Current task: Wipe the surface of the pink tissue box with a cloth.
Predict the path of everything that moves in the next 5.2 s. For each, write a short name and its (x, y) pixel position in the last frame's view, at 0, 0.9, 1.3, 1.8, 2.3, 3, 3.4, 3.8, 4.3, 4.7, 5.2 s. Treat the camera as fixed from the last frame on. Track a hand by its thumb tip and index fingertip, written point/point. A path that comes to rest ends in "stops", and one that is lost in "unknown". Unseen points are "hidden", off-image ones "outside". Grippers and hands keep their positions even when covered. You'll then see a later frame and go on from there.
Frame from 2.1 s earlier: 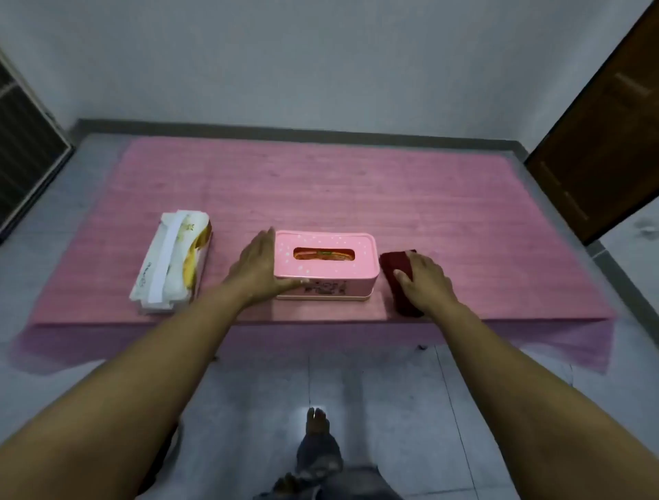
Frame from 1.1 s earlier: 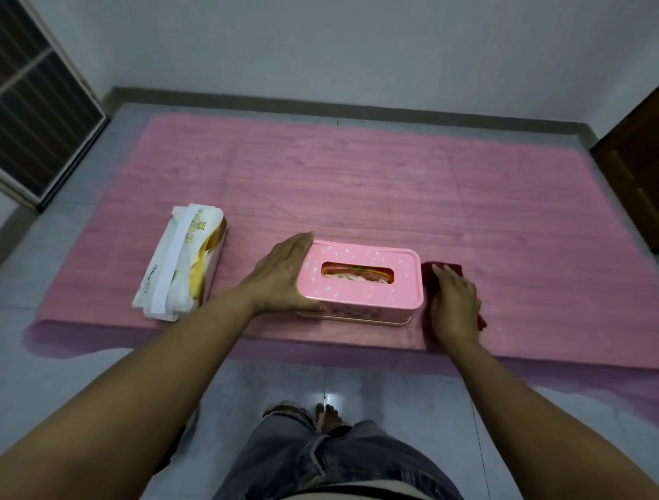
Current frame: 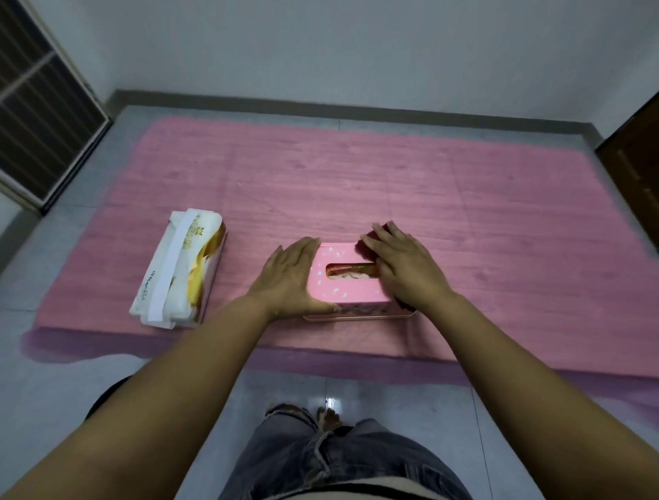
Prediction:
dark red cloth: (385, 260) (404, 264) (388, 251) (368, 253) (393, 250) (373, 242) (400, 251) (397, 258) (400, 249) (380, 243) (405, 247)
small yellow-orange tissue package: (352, 271) (362, 271) (349, 270) (338, 270) (352, 269) (342, 265) (351, 264) (351, 264) (352, 262) (344, 266) (352, 259)
left hand: (338, 305)/(317, 234) (337, 305)/(316, 233) (338, 304)/(314, 233) (339, 306)/(315, 235) (341, 309)/(315, 239) (351, 298)/(308, 237) (348, 300)/(307, 239) (345, 303)/(308, 238) (341, 305)/(311, 239) (340, 305)/(307, 236) (323, 294)/(304, 263)
right hand: (376, 258)/(363, 232) (401, 253)/(395, 229) (372, 260)/(366, 231) (362, 267)/(348, 242) (383, 252)/(373, 226) (361, 251)/(348, 231) (384, 263)/(379, 239) (395, 272)/(387, 247) (404, 267)/(396, 243) (369, 254)/(354, 235) (396, 221)/(384, 216)

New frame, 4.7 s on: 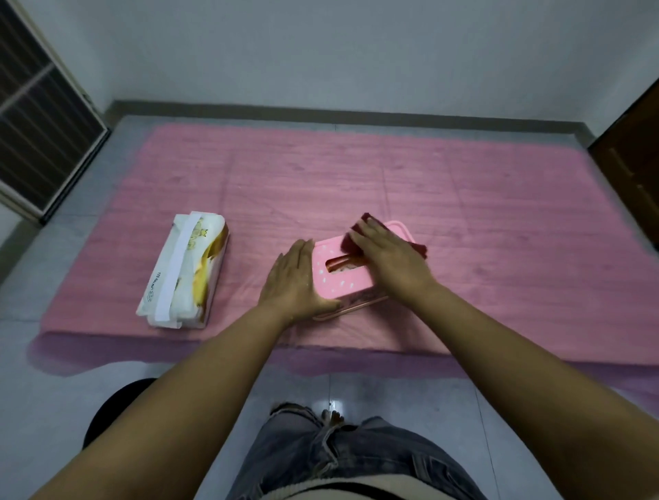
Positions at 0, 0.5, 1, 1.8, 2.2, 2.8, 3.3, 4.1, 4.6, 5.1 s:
pink tissue box cover: (358, 268) (354, 265) (355, 266) (355, 260) (355, 260) (356, 262) (353, 259) (342, 266) stops
beige tissue box base tray: (355, 306) (356, 302) (345, 307) (372, 322) (374, 322) (344, 323) (366, 285) (359, 294) stops
dark red cloth: (381, 240) (405, 244) (422, 288) (359, 218) (366, 236) (390, 257) (410, 239) (355, 227) (363, 217) (368, 220)
small yellow-orange tissue package: (346, 263) (354, 257) (358, 256) (350, 253) (351, 254) (356, 255) (345, 253) (338, 261) stops
left hand: (343, 301)/(309, 235) (326, 291)/(306, 262) (321, 245)/(300, 225) (354, 268)/(321, 240) (353, 267)/(323, 241) (346, 244)/(334, 239) (363, 297)/(316, 236) (346, 297)/(307, 234) stops
right hand: (370, 250)/(355, 233) (395, 218)/(384, 214) (405, 250)/(400, 265) (356, 222)/(354, 196) (368, 244)/(364, 217) (396, 236)/(394, 222) (415, 221)/(419, 199) (359, 228)/(350, 203) (370, 219)/(362, 197) (366, 219)/(360, 197)

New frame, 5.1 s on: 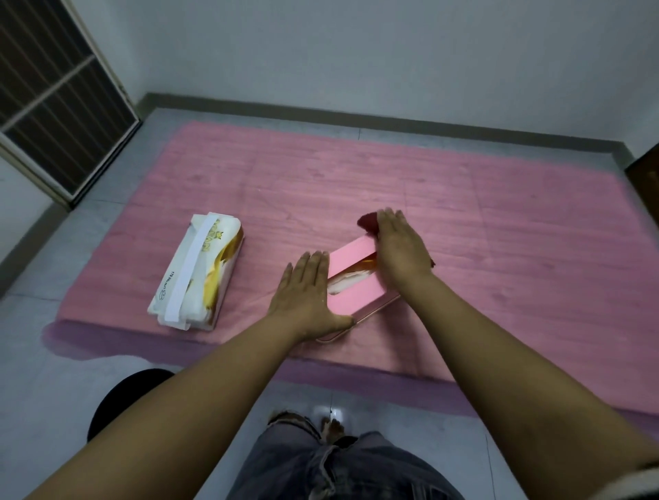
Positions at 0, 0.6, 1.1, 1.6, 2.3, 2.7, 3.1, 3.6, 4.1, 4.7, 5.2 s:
pink tissue box cover: (358, 280) (361, 281) (362, 281) (355, 279) (355, 280) (357, 279) (359, 267) (376, 279) (376, 278) (369, 272) (359, 271)
beige tissue box base tray: (373, 312) (360, 321) (365, 319) (363, 316) (363, 316) (365, 315) (367, 329) (369, 345) (369, 343) (371, 337) (358, 334)
dark red cloth: (385, 235) (373, 251) (391, 256) (381, 252) (381, 256) (385, 256) (391, 254) (400, 277) (402, 293) (399, 261) (394, 253)
small yellow-orange tissue package: (352, 275) (342, 282) (347, 280) (342, 281) (341, 282) (344, 280) (358, 264) (376, 271) (375, 271) (369, 266) (359, 266)
left hand: (357, 313)/(322, 247) (358, 312)/(322, 246) (357, 311)/(322, 246) (359, 310)/(322, 245) (358, 309)/(322, 245) (359, 310)/(322, 245) (381, 297)/(322, 252) (369, 271)/(353, 241) (364, 269)/(350, 241) (360, 264)/(338, 240) (342, 252)/(327, 225)
right hand: (383, 234)/(379, 211) (360, 255)/(349, 231) (383, 264)/(367, 240) (358, 262)/(357, 235) (347, 257)/(346, 229) (358, 259)/(357, 230) (390, 233)/(389, 208) (405, 249)/(416, 230) (402, 265)/(414, 246) (395, 233)/(390, 223) (391, 220)/(377, 225)

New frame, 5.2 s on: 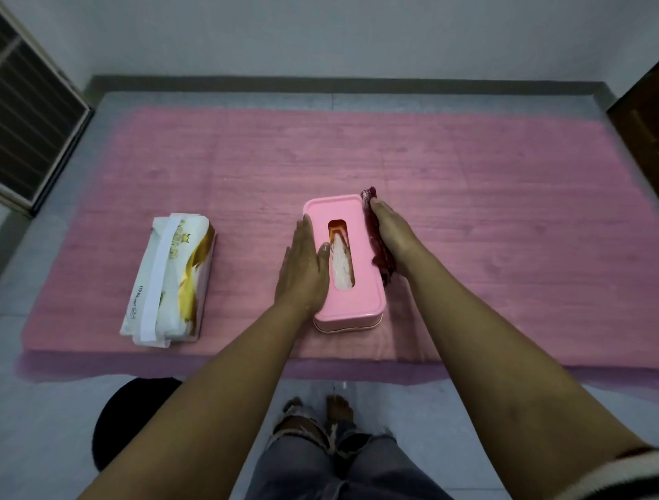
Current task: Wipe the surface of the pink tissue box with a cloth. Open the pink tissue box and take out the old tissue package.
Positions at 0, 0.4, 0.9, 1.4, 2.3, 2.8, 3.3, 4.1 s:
pink tissue box cover: (343, 262) (346, 261) (345, 263) (344, 262) (346, 261) (348, 262) (348, 261) (364, 276)
beige tissue box base tray: (348, 329) (350, 328) (347, 330) (348, 329) (349, 328) (351, 328) (350, 328) (365, 324)
dark red cloth: (378, 237) (387, 267) (386, 286) (364, 234) (359, 219) (447, 279) (446, 288) (445, 278)
small yellow-orange tissue package: (342, 256) (345, 255) (345, 255) (344, 256) (346, 253) (346, 254) (346, 254) (368, 264)
left hand: (322, 244)/(303, 215) (324, 244)/(305, 215) (325, 244)/(306, 215) (324, 244)/(305, 215) (324, 242)/(307, 214) (325, 242)/(307, 215) (325, 242)/(308, 214) (319, 256)/(331, 276)
right hand: (372, 202)/(357, 208) (374, 225)/(361, 229) (377, 254)/(372, 237) (357, 236)/(368, 207) (363, 220)/(365, 192) (436, 268)/(444, 240) (418, 276)/(430, 252) (357, 225)/(369, 228)

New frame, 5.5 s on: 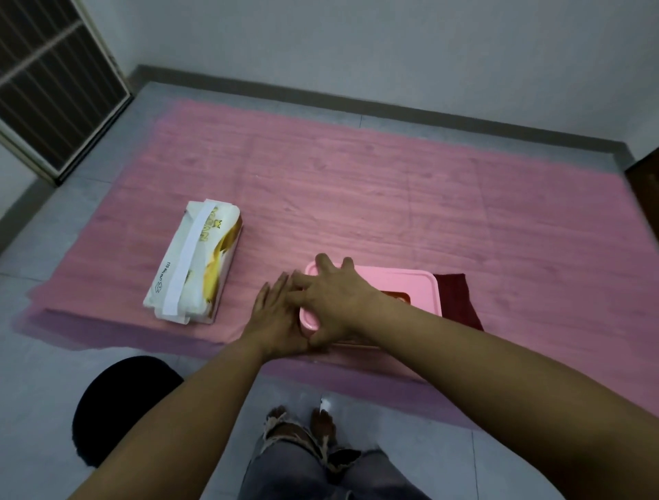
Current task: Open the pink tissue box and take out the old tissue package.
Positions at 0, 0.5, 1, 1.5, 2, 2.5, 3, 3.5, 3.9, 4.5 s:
pink tissue box cover: (373, 301) (372, 305) (370, 308) (373, 310) (389, 269) (405, 209) (408, 206) (414, 205) stops
beige tissue box base tray: (358, 344) (363, 351) (362, 348) (363, 349) (364, 330) (371, 318) (372, 319) (373, 319) (362, 326) (362, 326)
small yellow-orange tissue package: (395, 297) (385, 308) (374, 321) (374, 321) (374, 321) (374, 321) (374, 321) (374, 321) (372, 318) (313, 235)
left hand: (325, 341)/(305, 271) (324, 342)/(307, 268) (330, 341)/(307, 267) (331, 342)/(309, 269) (333, 342)/(314, 271) (339, 342)/(321, 262) (341, 342)/(324, 263) (349, 344)/(326, 267) (359, 275)/(343, 288) (275, 201)/(295, 229)
right hand: (311, 337)/(294, 297) (306, 324)/(291, 282) (372, 344)/(372, 252) (389, 353)/(386, 266) (411, 304)/(409, 217) (413, 238)/(428, 178) (414, 231)/(432, 183) (421, 264)/(435, 246) (404, 299)/(407, 302) (337, 203)/(340, 209)

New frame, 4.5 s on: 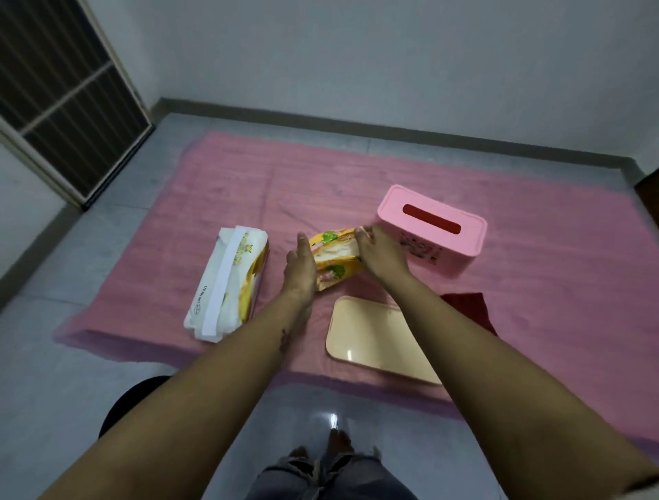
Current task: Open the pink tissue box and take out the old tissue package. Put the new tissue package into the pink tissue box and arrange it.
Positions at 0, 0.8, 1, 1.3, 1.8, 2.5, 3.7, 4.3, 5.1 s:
large white and gold tissue package: (228, 282) (228, 282) (228, 282) (223, 281) (227, 276) (369, 267) (394, 336) (374, 320) (370, 324)
left hand: (301, 227)/(316, 252) (228, 274)/(206, 279) (208, 304)/(180, 318) (201, 314)/(191, 330) (176, 309)/(199, 313) (305, 238)/(337, 254) (346, 286)/(346, 303) (332, 300)/(318, 299) (323, 296)/(316, 296)
right hand: (357, 228)/(359, 233) (264, 222)/(266, 212) (238, 225)/(240, 215) (236, 230)/(243, 239) (243, 218)/(248, 236) (435, 241)/(422, 249) (455, 335)/(450, 344) (424, 318)/(438, 324) (425, 311)/(435, 315)

